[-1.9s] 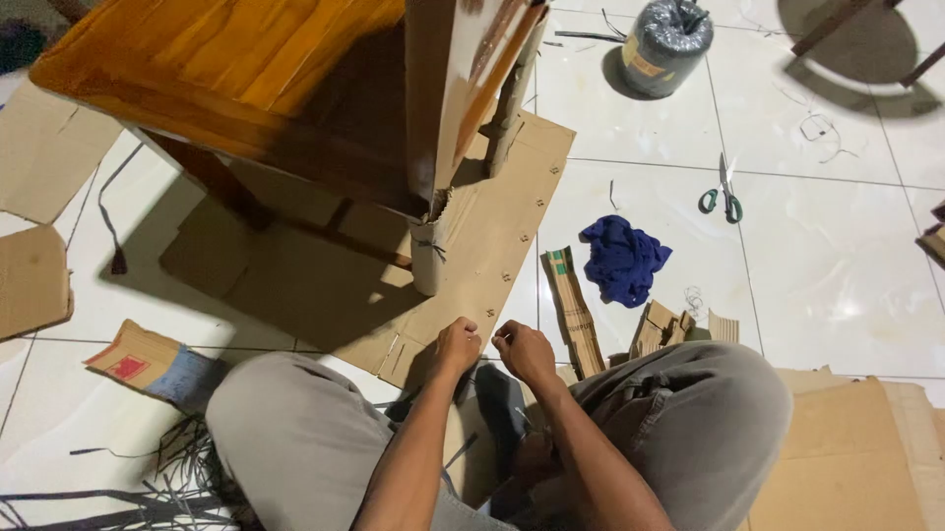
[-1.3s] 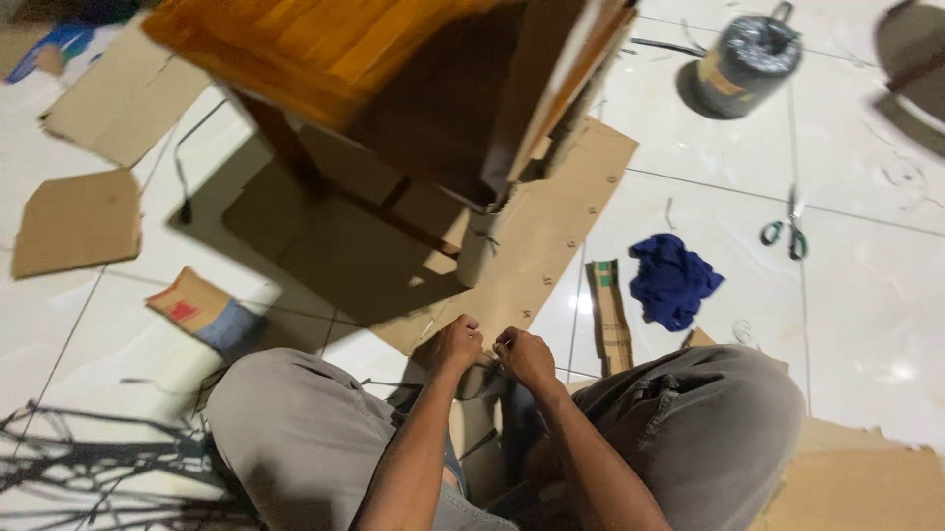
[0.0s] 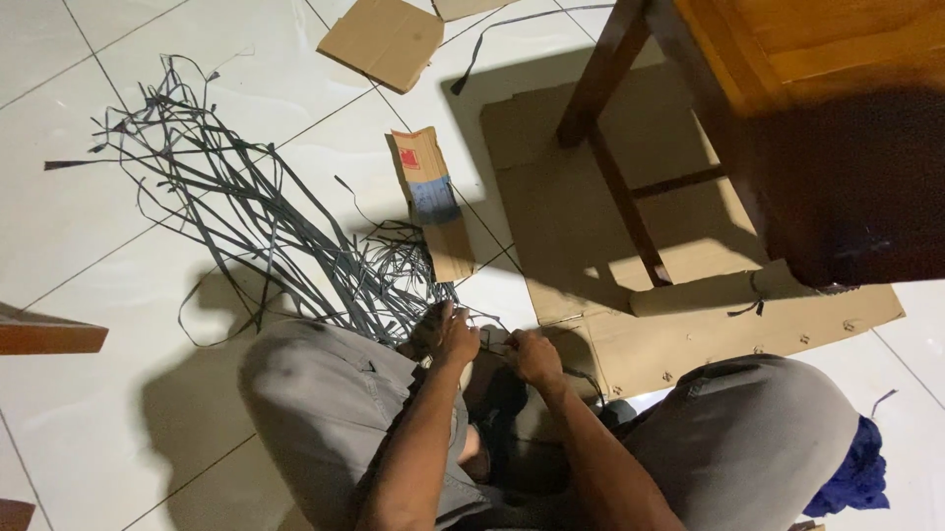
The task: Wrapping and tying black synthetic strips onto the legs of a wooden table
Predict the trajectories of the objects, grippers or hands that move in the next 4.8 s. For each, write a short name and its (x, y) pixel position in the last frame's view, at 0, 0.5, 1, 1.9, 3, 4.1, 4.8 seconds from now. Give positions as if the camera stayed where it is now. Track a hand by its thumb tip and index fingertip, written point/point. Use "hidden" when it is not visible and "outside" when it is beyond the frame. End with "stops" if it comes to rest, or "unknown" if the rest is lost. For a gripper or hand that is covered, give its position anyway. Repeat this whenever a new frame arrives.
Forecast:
short black synthetic strip: (475, 313) (498, 319) (513, 320) (522, 299) (590, 320) (653, 285) (664, 283)
left hand: (475, 330)/(466, 314) (490, 314)/(496, 306) (521, 352)/(518, 334) (535, 332)/(531, 331) (579, 306)/(578, 306) (618, 270)/(626, 260) (629, 269)/(632, 269)
right hand: (506, 351)/(509, 345) (508, 338)/(510, 332) (514, 316)/(512, 321) (536, 307)/(539, 315) (603, 342)/(601, 352) (674, 291)/(672, 293) (660, 285)/(655, 292)

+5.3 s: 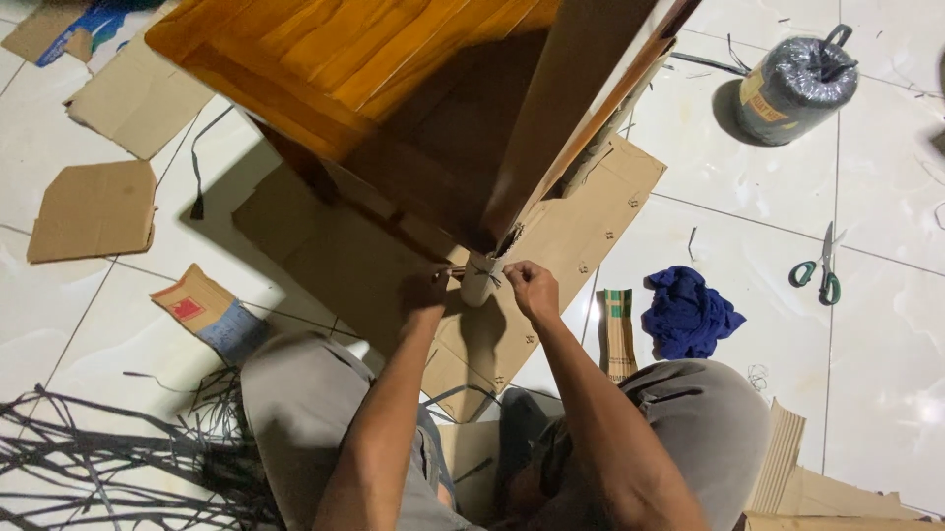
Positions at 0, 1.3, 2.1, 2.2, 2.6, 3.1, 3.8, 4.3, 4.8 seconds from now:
short black synthetic strip: (467, 270) (513, 273) (491, 297) (494, 295) (487, 292) (481, 290) (482, 285) stops
left hand: (452, 268)/(441, 280) (484, 283)/(469, 287) (494, 295)/(492, 290) (493, 297)/(491, 292) (484, 307)/(491, 304) (475, 303)/(472, 302) (479, 286)/(479, 292) (478, 285)/(464, 290) (480, 287)/(481, 281)
right hand: (504, 273)/(506, 279) (523, 294)/(515, 284) (493, 312)/(487, 310) (501, 304)/(498, 299) (486, 292)/(489, 295) stops

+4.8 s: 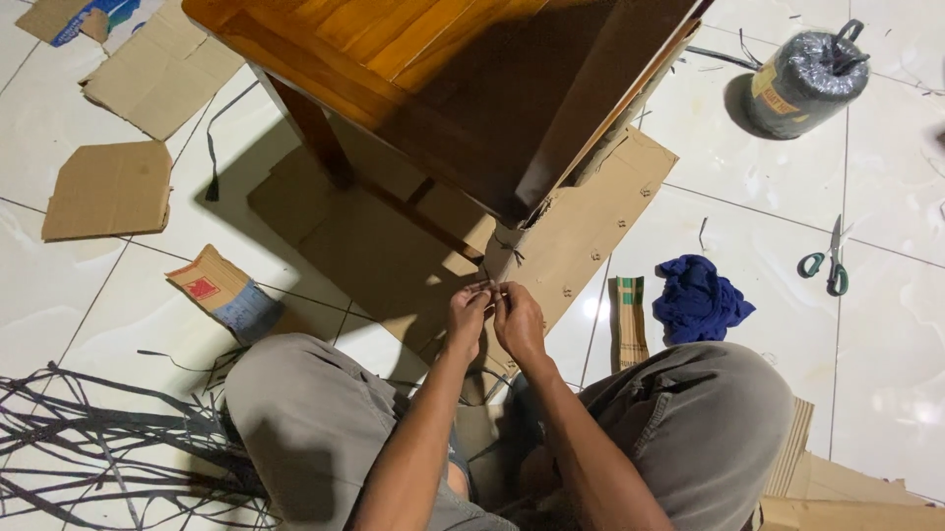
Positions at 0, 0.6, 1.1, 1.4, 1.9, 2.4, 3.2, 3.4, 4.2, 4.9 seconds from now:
left hand: (490, 289)/(490, 283) (482, 290)/(476, 291) (478, 288)/(471, 295) (476, 290)/(472, 297) (480, 288)/(476, 299) (488, 296)/(488, 303) (481, 285)/(475, 289) (477, 286)/(472, 294) (500, 303)/(502, 292) (497, 313)/(500, 302)
right hand: (497, 298)/(496, 292) (508, 293)/(510, 287) (517, 280)/(519, 280) (520, 280)/(522, 279) (521, 275)/(527, 278) (526, 274)/(529, 276) (514, 297)/(512, 298) (524, 284)/(527, 286) (497, 314)/(497, 314) (504, 294)/(505, 292)

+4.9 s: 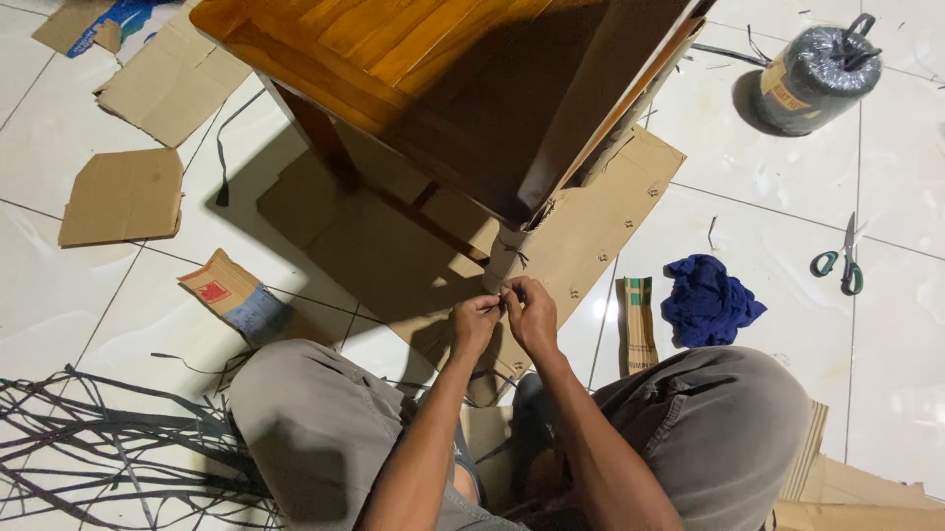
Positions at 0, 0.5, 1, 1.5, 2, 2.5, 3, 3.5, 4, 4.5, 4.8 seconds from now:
short black synthetic strip: (502, 296) (498, 286) (500, 279) (500, 274) (502, 276) (499, 279) (504, 281) (502, 276) (503, 275) (500, 280) (498, 282)
left hand: (499, 312)/(501, 301) (492, 296)/(498, 288) (488, 288)/(476, 295) (494, 284)/(492, 289) (491, 281)/(496, 297) (495, 284)/(495, 290) (496, 287)/(500, 293) (477, 288)/(476, 284) (488, 283)/(483, 278) (478, 287)/(489, 287) (482, 285)/(484, 289)

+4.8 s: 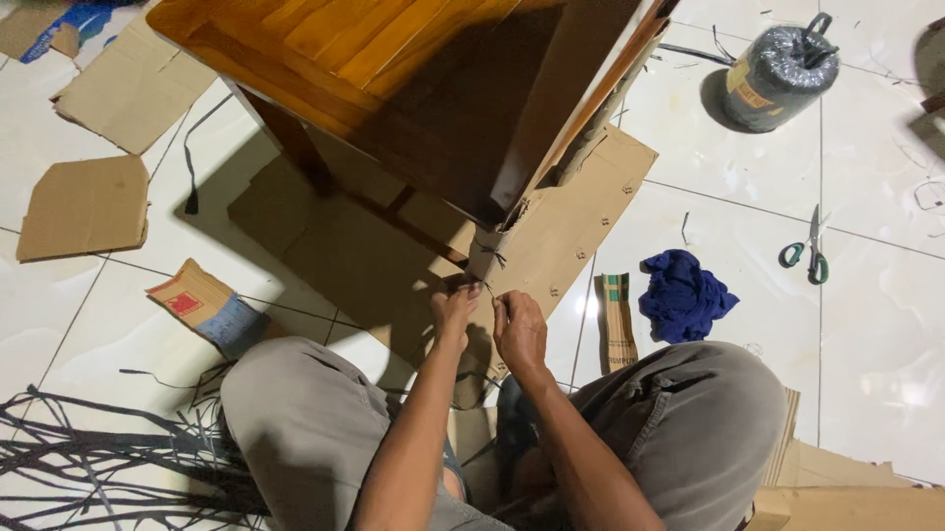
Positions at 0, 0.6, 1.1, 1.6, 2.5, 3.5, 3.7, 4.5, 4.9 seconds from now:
short black synthetic strip: (484, 286) (480, 297) (536, 300) stops
short black synthetic strip: hidden hidden hidden hidden (383, 392) (412, 368) (416, 363) (405, 351) (417, 342)
left hand: (469, 286)/(471, 289) (480, 300)/(482, 293) (468, 316)/(470, 309) (447, 328)/(448, 322) (387, 401)/(368, 394) (419, 378)/(411, 370) (450, 382)/(442, 373) (412, 387)/(417, 382) (408, 366)/(407, 360)
right hand: (496, 301)/(500, 307) (485, 320)/(493, 326) (486, 334)/(491, 337) (465, 357)/(467, 353) (440, 391)/(437, 382) (419, 361)/(425, 367) (422, 366)/(423, 371) (459, 323)/(455, 322) (443, 359)/(441, 350)

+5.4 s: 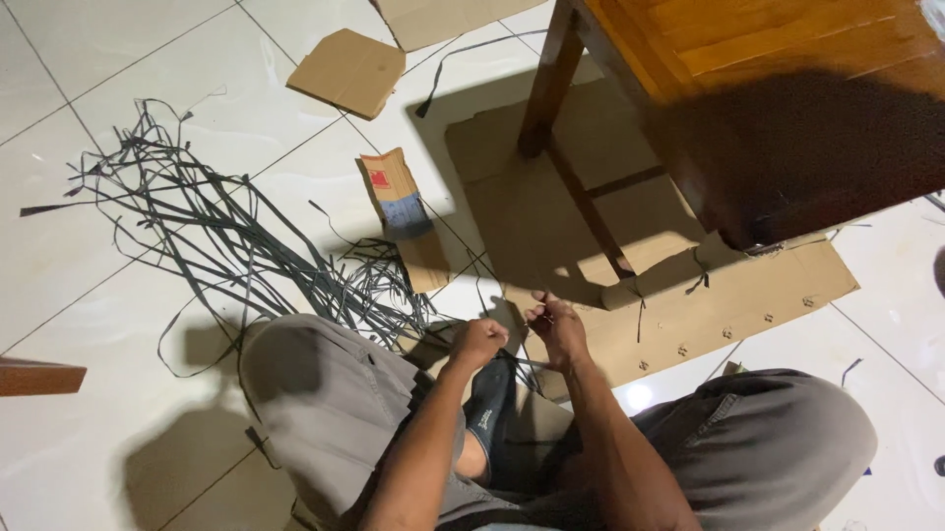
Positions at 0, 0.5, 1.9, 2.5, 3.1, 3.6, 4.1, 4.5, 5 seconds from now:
short black synthetic strip: (517, 317) (577, 330) (632, 322) (629, 327) (617, 322) (591, 323) (592, 331) stops
left hand: (499, 339)/(504, 333) (533, 352)/(538, 351) (571, 320)/(571, 314) (560, 324)/(567, 321) (569, 310)/(572, 300) (541, 302)/(542, 313) (568, 331)/(569, 331) (574, 339)/(572, 333) (572, 342)/(571, 335)
right hand: (553, 295)/(537, 293) (619, 339)/(614, 332) (635, 346)/(634, 341) (627, 316)/(626, 323) (609, 318)/(613, 324) (610, 319)/(608, 323) (591, 349)/(589, 351) (569, 354)/(570, 353) (585, 351)/(590, 346)

